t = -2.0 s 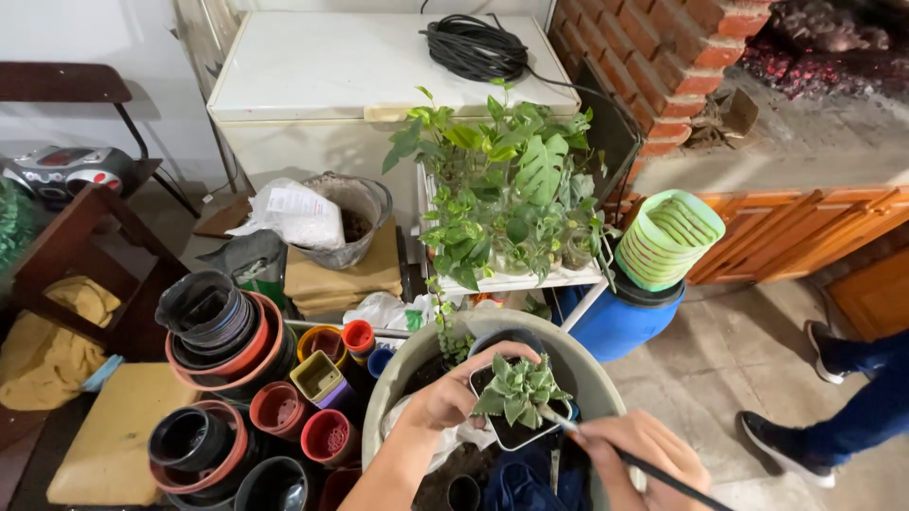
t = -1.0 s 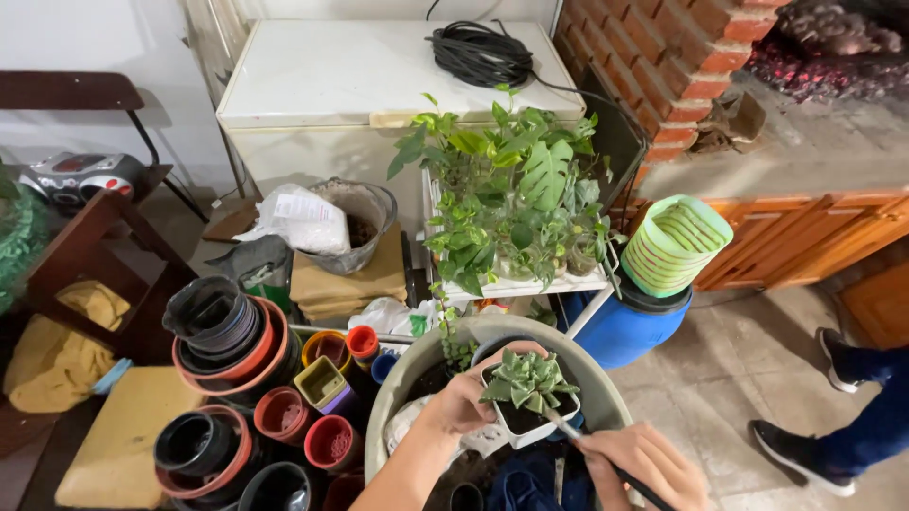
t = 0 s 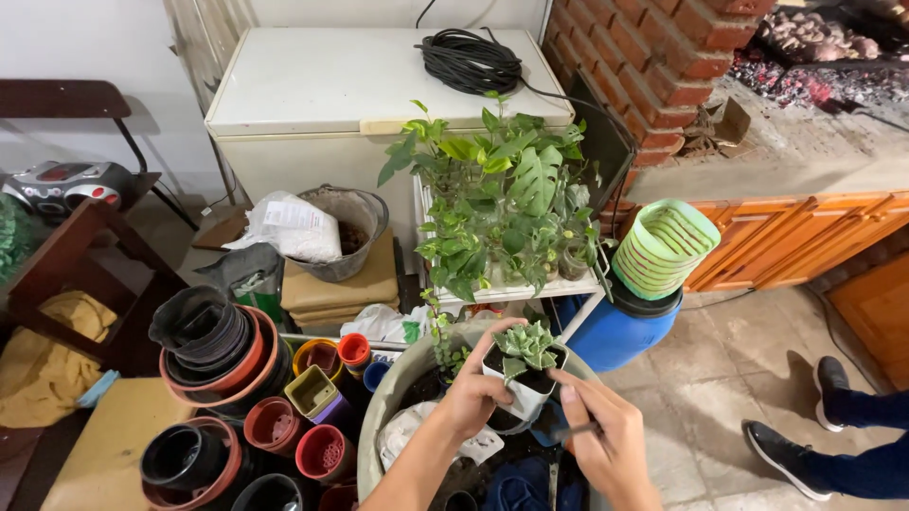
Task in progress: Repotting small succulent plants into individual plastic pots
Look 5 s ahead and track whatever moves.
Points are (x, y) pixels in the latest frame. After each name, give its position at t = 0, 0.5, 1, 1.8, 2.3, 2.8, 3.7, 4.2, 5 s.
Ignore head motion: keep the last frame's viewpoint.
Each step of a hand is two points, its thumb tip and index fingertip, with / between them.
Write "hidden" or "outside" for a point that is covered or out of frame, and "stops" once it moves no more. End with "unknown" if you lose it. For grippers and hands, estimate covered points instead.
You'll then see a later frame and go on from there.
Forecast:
succulent in white square pot: (524, 368) (526, 367) (535, 372) (524, 374) (524, 372) (521, 367) (526, 363) (553, 376) (549, 403)
thin black-handled brush: (579, 429) (568, 410) (606, 457) (568, 452) (549, 457) (578, 467) (673, 412) (627, 384) (634, 385)
left hand: (504, 402)/(523, 325) (512, 400)/(527, 324) (516, 402)/(534, 322) (507, 408)/(525, 331) (513, 404)/(527, 330) (506, 406)/(518, 326) (535, 401)/(499, 333) (558, 428)/(529, 364) (525, 403)/(546, 374)
right hand: (567, 392)/(553, 374) (563, 377)/(578, 413) (580, 394)/(553, 378) (559, 403)/(539, 389) (554, 407)/(536, 388) (568, 402)/(548, 381) (599, 385)/(587, 374) (546, 406)/(583, 355) (554, 433)/(564, 363)

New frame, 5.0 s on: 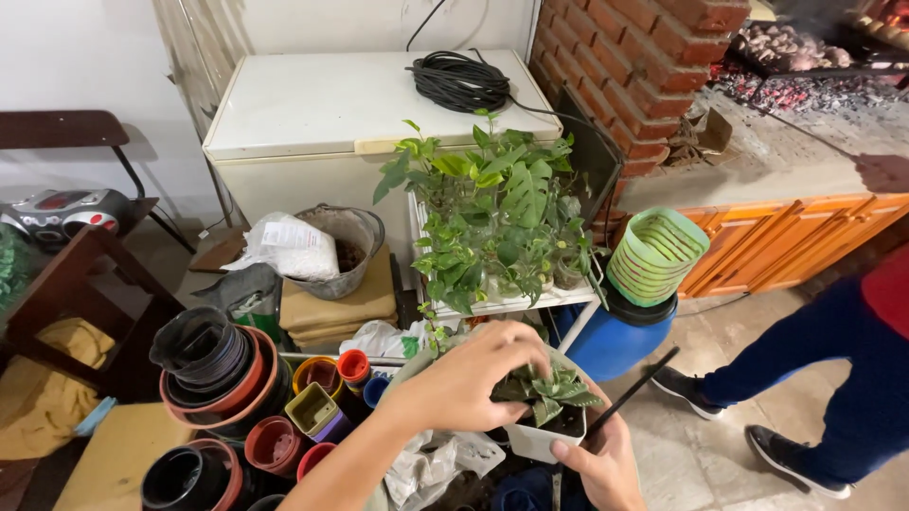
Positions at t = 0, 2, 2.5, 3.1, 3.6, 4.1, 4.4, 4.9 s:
succulent in white square pot: (548, 412) hidden hidden (597, 422) (519, 418) (524, 417) (516, 397) (457, 396)
thin black-handled brush: (631, 390) hidden hidden (693, 394) (626, 413) (580, 428) (604, 428) hidden
left hand: (524, 412)/(543, 382) (612, 507)/(595, 437) outside/(596, 422) (491, 401)/(504, 401) (537, 451)/(504, 385) (535, 447)/(508, 397) (530, 435)/(500, 383) (475, 424)/(424, 376)

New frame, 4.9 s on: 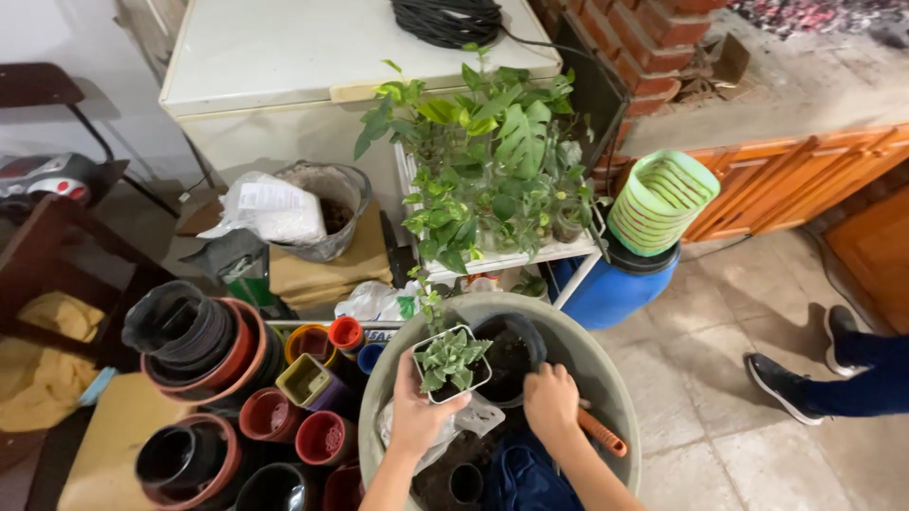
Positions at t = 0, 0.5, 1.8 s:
succulent in white square pot: (452, 365) (482, 383) (485, 371)
left hand: (471, 394)/(417, 345) (499, 412)/(465, 365) (496, 412)/(460, 344)
right hand: (538, 389)/(536, 390) (529, 389)/(522, 375) (521, 468)/(526, 426)

